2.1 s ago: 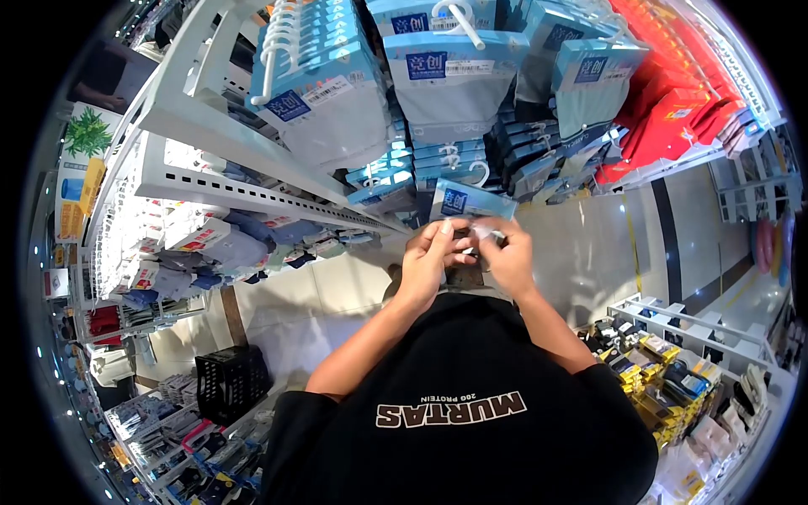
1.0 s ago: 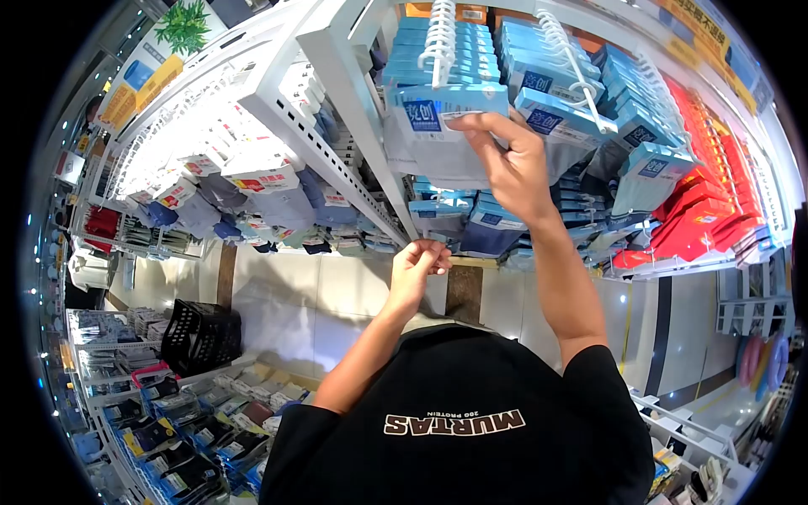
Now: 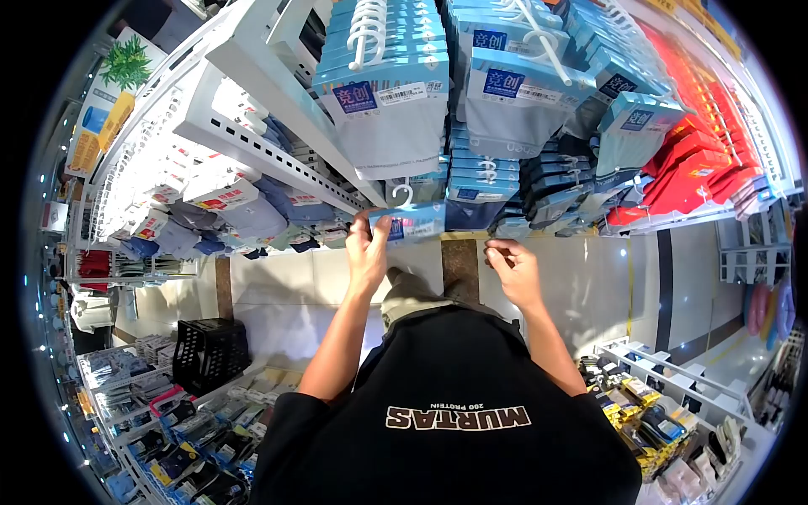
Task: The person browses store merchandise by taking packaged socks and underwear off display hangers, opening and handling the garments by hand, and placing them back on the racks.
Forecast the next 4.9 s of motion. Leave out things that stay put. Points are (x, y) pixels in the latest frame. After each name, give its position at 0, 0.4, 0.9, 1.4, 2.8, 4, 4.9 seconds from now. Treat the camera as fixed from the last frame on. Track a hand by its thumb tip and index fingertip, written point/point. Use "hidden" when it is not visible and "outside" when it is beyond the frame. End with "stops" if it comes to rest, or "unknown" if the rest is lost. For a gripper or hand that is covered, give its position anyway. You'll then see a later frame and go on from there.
pale lavender underwear pack: (407, 227) (459, 251) (478, 260) (479, 244) (467, 251) stops
left hand: (387, 216)/(387, 212) (422, 239)/(438, 238) (460, 264)/(463, 261) (466, 251)/(469, 254) (448, 250)/(452, 254) (439, 251)/(462, 250) (440, 256)/(454, 250)
right hand: (491, 253)/(490, 243) (476, 236)/(494, 200) (497, 245)/(495, 232) (486, 267)/(488, 261) (467, 291)/(479, 269) (492, 254)/(490, 270) (479, 259)/(479, 267)

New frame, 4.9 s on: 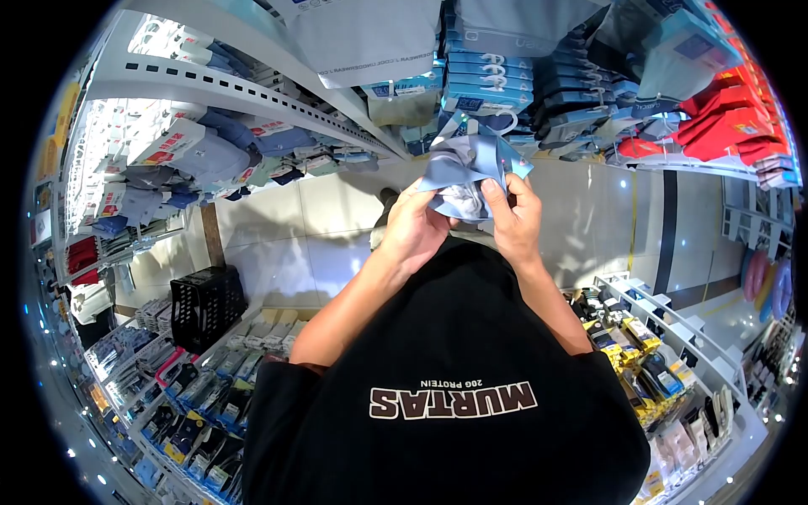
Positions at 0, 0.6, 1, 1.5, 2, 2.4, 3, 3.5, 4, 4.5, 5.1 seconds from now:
pale lavender underwear pack: (467, 170) (465, 168) (445, 164) (405, 119) stops
navy blue underwear pack: (485, 104) (485, 104) (485, 104) (485, 104) (485, 104) (483, 116) (520, 148) (521, 170) (490, 163) (479, 178) (489, 178)
left hand: (436, 178)/(455, 171) (428, 169)/(449, 164) (426, 195)/(430, 191) (437, 207)/(441, 207) (440, 203)/(444, 205) (444, 205)/(448, 208) (460, 188)/(455, 172) (450, 172)/(468, 194) (484, 186)/(481, 181) (471, 185)/(471, 184) (456, 183)/(466, 187)
right hand: (486, 182)/(487, 192) (494, 179)/(487, 180) (466, 169)/(455, 167) (429, 133)/(418, 130) (500, 135)/(516, 123) (500, 118)/(529, 106) (547, 137)/(551, 131) (562, 154)/(573, 136) (493, 189)/(490, 176) (493, 188)/(492, 180) (514, 171)/(506, 178)

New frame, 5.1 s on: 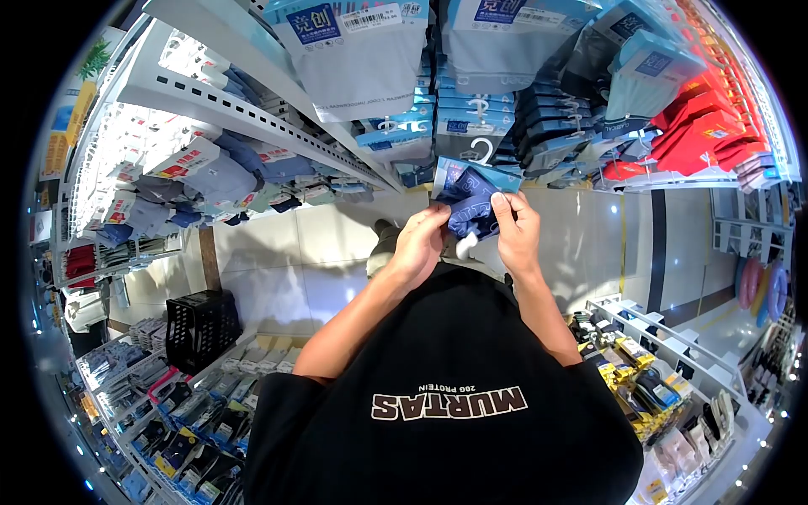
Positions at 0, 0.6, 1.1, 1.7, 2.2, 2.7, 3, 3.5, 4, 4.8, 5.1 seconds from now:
navy blue underwear pack: (472, 202) (479, 202) (467, 196) (472, 196) (480, 151) (479, 138) stops
gray-blue underwear pack: (509, 35) (509, 35) (509, 35) (509, 35) (509, 35) (509, 35) (512, 33) (553, 65) (524, 30) (491, 171) (474, 183)
left hand: (444, 208)/(453, 212) (461, 222)/(465, 231) (462, 215)/(463, 213) (429, 202)/(430, 205) (440, 220)/(444, 223) (432, 224)/(435, 228) (440, 220)/(445, 225) (434, 217)/(441, 220) (429, 157)/(447, 131) (464, 205)/(468, 192) (464, 209)/(461, 200)
right hand: (496, 196)/(490, 203) (499, 198)/(494, 206) (477, 202)/(479, 200) (496, 197)/(492, 192) (497, 150)/(489, 148) (532, 131)/(540, 119) (543, 39)/(592, 19) (614, 66)/(620, 44) (541, 98)/(563, 67) (542, 156)/(559, 129) (494, 210)/(491, 190)

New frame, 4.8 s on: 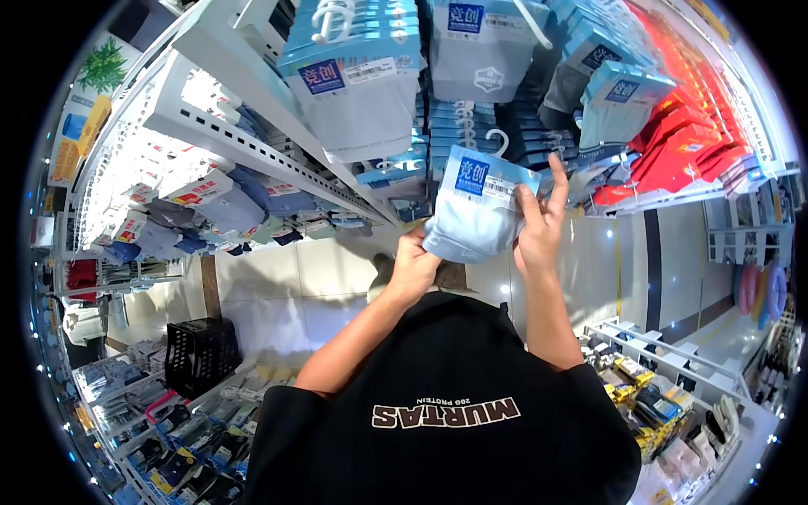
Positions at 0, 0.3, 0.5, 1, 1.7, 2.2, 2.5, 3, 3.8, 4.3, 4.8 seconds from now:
gray-blue underwear pack: (478, 206) (464, 217) (454, 225) (456, 224) (459, 230) (461, 231) (463, 233) (461, 228) (471, 218) (492, 190) (486, 74)
left hand: (454, 237)/(458, 225) (455, 241)/(452, 233) (455, 238)/(454, 230) (442, 241)/(445, 235) (437, 234)/(449, 237) (459, 247)/(460, 242) (446, 241)/(455, 240) (429, 230)/(446, 226) (438, 228)/(445, 232) (444, 252)/(446, 253) (437, 254)/(439, 257)
right hand: (523, 190)/(539, 163) (482, 241)/(479, 223) (458, 251)/(463, 229) (479, 231)/(469, 227) (476, 235)/(471, 233) (456, 253)/(466, 240) (472, 242)/(475, 239) (483, 232)/(480, 230) (477, 231)/(482, 223) (515, 200)/(512, 190) (523, 81)/(514, 72)

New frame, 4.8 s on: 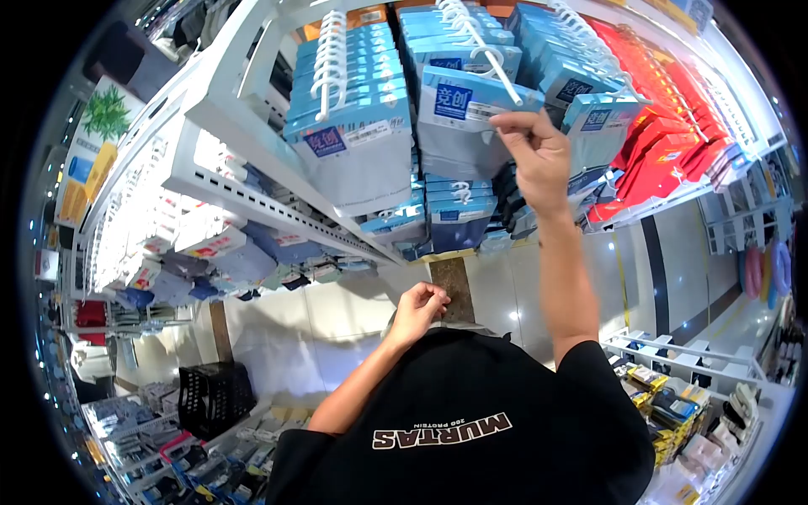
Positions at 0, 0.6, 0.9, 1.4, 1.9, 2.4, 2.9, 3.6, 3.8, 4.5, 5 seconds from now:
dark gray underwear pack: hidden hidden (536, 213) (553, 215) (539, 218) (553, 243) (546, 258) (523, 253) (531, 252) (519, 264) (516, 273)
left hand: (442, 293)/(444, 295) (449, 284)/(450, 285) (385, 287)/(380, 287) (402, 309)/(399, 310) (500, 266)/(496, 266) (531, 270)/(526, 258) (518, 257)/(528, 257) (523, 259)/(526, 263) (526, 261)/(530, 268) (519, 274)/(523, 274) (518, 293)/(521, 287)
right hand: (502, 128)/(494, 121) (507, 244)/(509, 241) (511, 277)/(511, 275) (549, 221)/(573, 197) (553, 220)/(559, 202) (588, 222)/(579, 219) (575, 256)/(573, 244) (538, 267)/(538, 257) (546, 265)/(545, 259) (545, 261)/(533, 267) (532, 274)/(528, 271)

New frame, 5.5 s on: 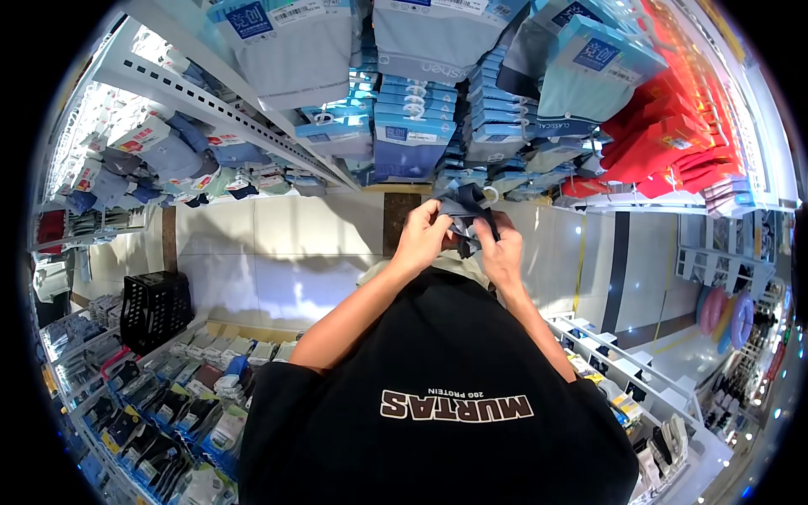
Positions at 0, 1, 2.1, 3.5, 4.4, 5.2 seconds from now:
dark gray underwear pack: (465, 217) (495, 203) (510, 155) stops
mint green underwear pack: (593, 76) (593, 76) (593, 76) (496, 203) (471, 204) (479, 210)
left hand: (451, 215)/(453, 221) (438, 222)/(438, 224) (449, 226)/(447, 229) (473, 208)/(478, 211) (462, 206)/(467, 208) (447, 211)/(459, 216)
right hand: (480, 221)/(478, 217) (532, 206)/(532, 204) (580, 153)/(589, 135) (532, 205)/(542, 180) (466, 241)/(477, 215) (493, 225)/(498, 215)

